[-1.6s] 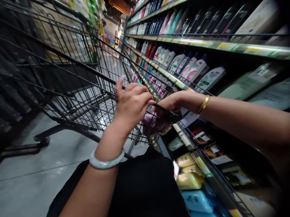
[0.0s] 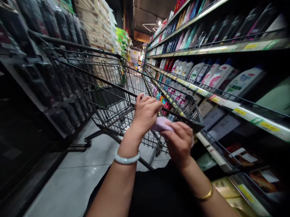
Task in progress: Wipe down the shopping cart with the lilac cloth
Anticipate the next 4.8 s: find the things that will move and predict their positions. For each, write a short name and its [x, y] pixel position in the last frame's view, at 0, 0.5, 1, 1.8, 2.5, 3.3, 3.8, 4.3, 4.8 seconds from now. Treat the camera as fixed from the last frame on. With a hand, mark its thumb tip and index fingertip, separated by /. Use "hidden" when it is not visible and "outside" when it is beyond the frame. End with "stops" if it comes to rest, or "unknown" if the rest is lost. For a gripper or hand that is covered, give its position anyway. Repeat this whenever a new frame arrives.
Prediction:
lilac cloth: [163, 125] [163, 118] [170, 117] [173, 116] [209, 119] [188, 124] [174, 127] [172, 125] [166, 127]
black wire shopping cart: [125, 102] [136, 102] [137, 100] [144, 108] [153, 109] [159, 111] [156, 115] [159, 113] [162, 114]
left hand: [161, 106]/[164, 108] [144, 96]/[143, 99] [159, 99]/[159, 101] [158, 100]/[154, 104] [167, 106]/[165, 108] [170, 107]/[166, 108] [165, 105]/[158, 108] [169, 106]/[164, 107] [172, 107]/[165, 107]
right hand: [163, 131]/[159, 132] [170, 125]/[164, 125] [179, 122]/[172, 118] [177, 124]/[174, 115] [205, 127]/[214, 114] [193, 126]/[196, 128] [182, 128]/[183, 126] [178, 125]/[178, 123] [173, 128]/[171, 127]

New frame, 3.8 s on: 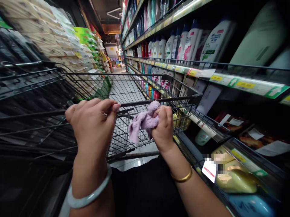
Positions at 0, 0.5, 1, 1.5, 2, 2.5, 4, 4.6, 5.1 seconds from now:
lilac cloth: [144, 121] [141, 120] [134, 126] [157, 117] [171, 114] [163, 115] [146, 117] [134, 116] [133, 124]
black wire shopping cart: [113, 118] [116, 115] [118, 115] [124, 113] [124, 114] hidden [120, 115] [115, 116] [115, 116]
left hand: [118, 104]/[117, 108] [123, 103]/[122, 105] [124, 104]/[121, 105] [123, 104]/[119, 104] [122, 104]/[119, 103] unknown
right hand: [154, 119]/[152, 118] [149, 117]/[146, 116] [142, 124]/[139, 124] [161, 115]/[163, 115] [167, 113]/[171, 113] [167, 116]/[167, 115] [152, 120]/[151, 116] [142, 120]/[135, 114] [141, 128]/[133, 123]

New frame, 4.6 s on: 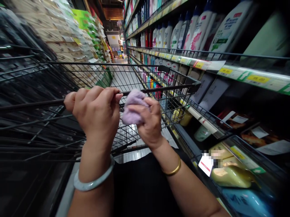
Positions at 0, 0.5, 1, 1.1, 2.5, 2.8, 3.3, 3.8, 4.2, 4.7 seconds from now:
lilac cloth: [134, 107] [132, 115] [147, 115] [158, 112] [164, 112] [168, 113] [161, 114] [142, 117] [139, 118] [121, 125]
black wire shopping cart: [113, 105] [114, 106] [114, 106] [114, 106] [112, 101] [113, 102] [113, 102] [110, 104] [108, 104] [98, 105]
left hand: [122, 94]/[120, 95] [122, 95]/[121, 95] [122, 94]/[121, 95] [123, 94]/[121, 95] [121, 90]/[124, 88] [121, 89]/[124, 87] [120, 90]/[124, 88] [118, 91]/[124, 86] [119, 91]/[124, 86] [82, 94]/[94, 88]
right hand: [142, 112]/[135, 104] [141, 120]/[133, 114] [151, 119]/[146, 116] [161, 113]/[159, 110] [166, 114]/[166, 108] [169, 113]/[170, 108] [162, 116]/[161, 112] [146, 122]/[141, 119] [142, 123]/[136, 119] [131, 125]/[122, 121]

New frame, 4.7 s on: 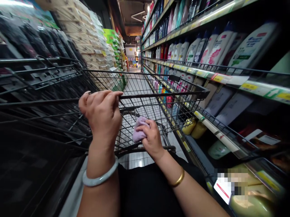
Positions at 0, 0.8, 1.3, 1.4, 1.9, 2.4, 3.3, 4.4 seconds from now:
lilac cloth: [140, 129] [108, 118] [128, 117] [123, 113] [124, 119] [135, 136] [140, 138] [124, 137]
black wire shopping cart: [127, 108] [107, 111] [109, 114] [111, 114] [111, 113] [116, 114] [116, 110] [103, 115]
left hand: [118, 98]/[125, 94] [92, 100]/[101, 100] [95, 98]/[101, 101] [96, 97]/[101, 101] [94, 96]/[100, 100] [95, 95]/[101, 99] [97, 94]/[101, 99] [94, 100]/[103, 97]
right hand: [148, 130]/[141, 125] [112, 117]/[106, 116] [111, 128]/[110, 130] [117, 120]/[115, 121] [122, 126]/[122, 126] [123, 146]/[123, 148] [128, 143]/[129, 146] [104, 143]/[101, 145]

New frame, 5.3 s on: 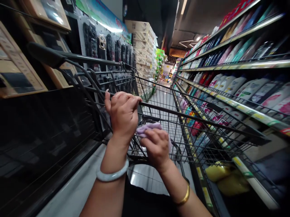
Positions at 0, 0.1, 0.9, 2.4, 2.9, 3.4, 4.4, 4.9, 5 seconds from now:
lilac cloth: [152, 129] [154, 129] [131, 116] [146, 154] [150, 152] [151, 149] [177, 138] [199, 137] [200, 138]
black wire shopping cart: [154, 118] [154, 118] [137, 123] [133, 126] [139, 125] [156, 122] [166, 120] stops
left hand: [138, 101]/[144, 102] [138, 101]/[144, 102] [114, 96]/[124, 93] [101, 101]/[108, 91] [116, 103]/[124, 94] [155, 109]/[163, 105] [171, 112]/[180, 108] stops
right hand: [146, 134]/[145, 138] [150, 130]/[148, 132] [128, 112]/[128, 115] [121, 162]/[124, 165] [136, 163]/[137, 164] [148, 156]/[148, 156] [179, 139]/[175, 141] [206, 137]/[200, 134] [213, 135]/[207, 133]

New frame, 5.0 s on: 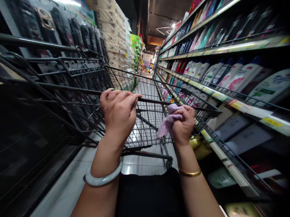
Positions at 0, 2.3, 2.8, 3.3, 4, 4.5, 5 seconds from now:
lilac cloth: [169, 121] [138, 103] [158, 102] [228, 92] [181, 114] [186, 106] [182, 110]
black wire shopping cart: [131, 108] hidden hidden [203, 109] [202, 102] [201, 101] [197, 100]
right hand: [179, 116]/[174, 115] [147, 113]/[142, 97] [167, 112]/[165, 91] [217, 110]/[249, 84] [188, 106]/[191, 99] [189, 103]/[195, 92] [186, 106]/[192, 95]

